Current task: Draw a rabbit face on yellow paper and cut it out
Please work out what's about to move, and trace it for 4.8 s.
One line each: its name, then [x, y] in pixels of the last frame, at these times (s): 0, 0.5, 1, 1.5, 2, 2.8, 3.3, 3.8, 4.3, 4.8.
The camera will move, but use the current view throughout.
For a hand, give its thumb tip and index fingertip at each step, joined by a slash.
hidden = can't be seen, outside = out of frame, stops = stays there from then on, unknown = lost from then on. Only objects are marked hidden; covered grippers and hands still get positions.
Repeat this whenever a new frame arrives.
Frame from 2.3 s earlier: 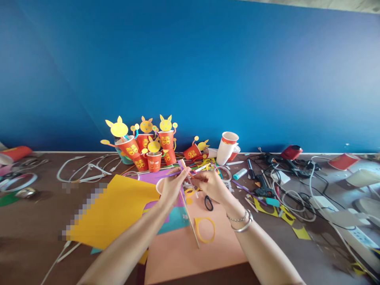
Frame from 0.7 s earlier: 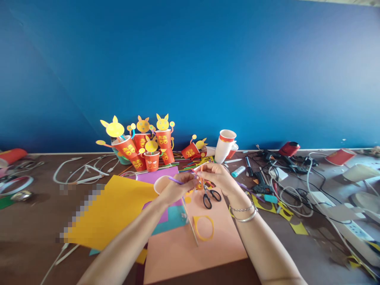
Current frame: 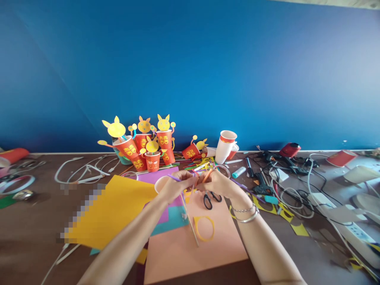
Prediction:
purple and orange bendy straws taped together: [194, 180] [195, 182] [192, 173] [193, 174] [193, 172] [191, 177] [192, 176] [191, 174] stops
left hand: [199, 177]/[195, 184] [200, 183]/[195, 187] [192, 170]/[189, 174] [192, 174]/[192, 177] [193, 172]/[195, 173] [196, 175]/[194, 184] [196, 174]/[195, 178] [197, 177]/[196, 176] [201, 180]/[197, 175] [199, 178]/[199, 172]
right hand: [197, 188]/[199, 190] [199, 192]/[200, 194] [192, 176]/[192, 177] [197, 179]/[197, 179] [195, 177]/[196, 177] [194, 183]/[195, 187] [195, 182]/[195, 181] [196, 176]/[197, 177] [194, 176]/[195, 176] [197, 172]/[197, 173]

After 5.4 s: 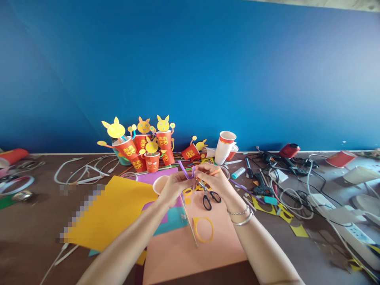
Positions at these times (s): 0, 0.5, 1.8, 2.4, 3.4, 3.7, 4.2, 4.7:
purple and orange bendy straws taped together: [193, 173] [196, 174] [184, 170] [182, 174] [191, 176] [192, 179] [195, 186] [198, 195]
red paper cup with gold print: [159, 186] [159, 186] [176, 181] [175, 180] [184, 184] [184, 185] [186, 190] [192, 196]
left hand: [198, 180]/[198, 177] [195, 182]/[196, 177] [189, 185]/[170, 171] [188, 185]/[172, 168] [195, 196]/[189, 176] [195, 198]/[191, 177] [197, 200]/[193, 178] [201, 207]/[197, 183]
right hand: [195, 172]/[193, 172] [199, 169]/[199, 173] [186, 172]/[183, 169] [181, 174]/[178, 170] [185, 178]/[188, 184] [192, 185]/[198, 192] [190, 182]/[191, 189] [186, 181]/[184, 181]

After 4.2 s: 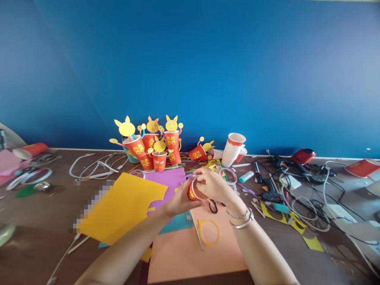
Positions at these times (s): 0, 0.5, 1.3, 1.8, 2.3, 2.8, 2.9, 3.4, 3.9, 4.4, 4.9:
purple and orange bendy straws taped together: [202, 188] [205, 197] [195, 186] [194, 179] [196, 180] [195, 181] [197, 182] [199, 182] [191, 176] [193, 173] [194, 173]
red paper cup with gold print: [194, 191] [199, 198] [195, 182] [193, 185] [194, 186] [192, 188] [192, 188] [195, 187] [189, 179] [194, 183] [194, 183]
left hand: [204, 202]/[200, 179] [207, 209]/[204, 185] [199, 193]/[194, 172] [202, 194]/[197, 175] [202, 197]/[196, 176] [203, 198]/[197, 177] [204, 200]/[198, 177] [204, 198]/[199, 177] [197, 186]/[189, 171] [200, 192]/[196, 173] [201, 192]/[194, 171]
right hand: [197, 183]/[198, 190] [193, 182]/[192, 182] [201, 164]/[199, 165] [199, 176]/[196, 178] [203, 181]/[198, 181] [198, 185]/[193, 185] [199, 186]/[194, 187] [201, 183]/[195, 186] [205, 179]/[205, 182] [205, 176]/[204, 179] [204, 177]/[202, 180]

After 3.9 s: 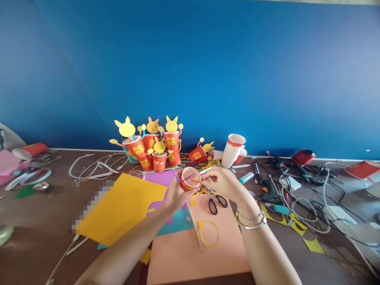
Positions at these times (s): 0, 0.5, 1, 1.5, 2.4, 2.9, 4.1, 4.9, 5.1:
purple and orange bendy straws taped together: [191, 177] [193, 174] [194, 174] [194, 175] [190, 173] [184, 171] [192, 179] [181, 169] [177, 170]
red paper cup with gold print: [189, 180] [194, 184] [193, 184] [193, 184] [191, 184] [185, 179] [191, 183] [184, 178] [182, 178]
left hand: [197, 187]/[189, 172] [200, 193]/[196, 174] [201, 193]/[194, 172] [200, 192]/[194, 174] [199, 189]/[191, 175] [194, 182]/[191, 176] [198, 192]/[193, 173] [193, 183]/[191, 176] [191, 182]/[188, 172]
right hand: [205, 180]/[205, 183] [205, 177]/[204, 180] [204, 178]/[202, 181] [202, 180]/[201, 185] [201, 179]/[196, 181] [207, 180]/[203, 182] [203, 180]/[198, 183] [201, 172]/[200, 165] [198, 171]/[197, 165]

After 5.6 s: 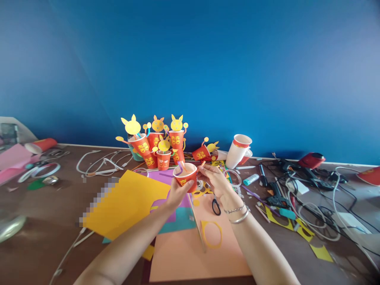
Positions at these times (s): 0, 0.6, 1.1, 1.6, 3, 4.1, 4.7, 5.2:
purple and orange bendy straws taped together: [182, 168] [190, 171] [188, 169] [187, 167] [189, 167] [200, 174] [185, 160] [177, 157]
red paper cup with gold print: [186, 177] [192, 178] [192, 178] [191, 180] [193, 178] [198, 183] [189, 175] [184, 169]
left hand: [192, 180]/[190, 170] [201, 185]/[195, 173] [195, 182]/[197, 172] [193, 180]/[195, 171] [194, 178]/[185, 159] [202, 192]/[198, 167] [191, 173]/[183, 158] [185, 166]/[176, 153]
right hand: [198, 167]/[197, 171] [203, 171]/[202, 173] [204, 169]/[205, 177] [204, 171]/[205, 180] [203, 168]/[201, 171] [201, 168]/[200, 171] [210, 165]/[205, 165] [190, 183]/[189, 183]

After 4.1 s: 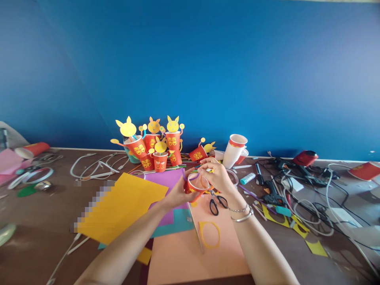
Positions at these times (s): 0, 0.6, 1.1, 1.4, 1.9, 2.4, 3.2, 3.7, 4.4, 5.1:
purple and orange bendy straws taped together: [197, 175] [181, 161] [174, 159] [172, 159] [175, 161] [178, 164] [184, 168] [189, 172] [194, 184] [193, 176]
red paper cup with gold print: [195, 184] [186, 176] [181, 170] [177, 169] [180, 172] [184, 175] [188, 179] [190, 182] [195, 208] [192, 183]
left hand: [199, 193]/[194, 168] [188, 174]/[180, 160] [181, 168]/[173, 155] [177, 166]/[170, 154] [180, 168]/[172, 156] [185, 172]/[175, 159] unknown
right hand: [198, 169]/[197, 172] [207, 166]/[202, 165] [187, 184]/[186, 185] [185, 189]/[186, 191] [188, 195]/[188, 196] unknown

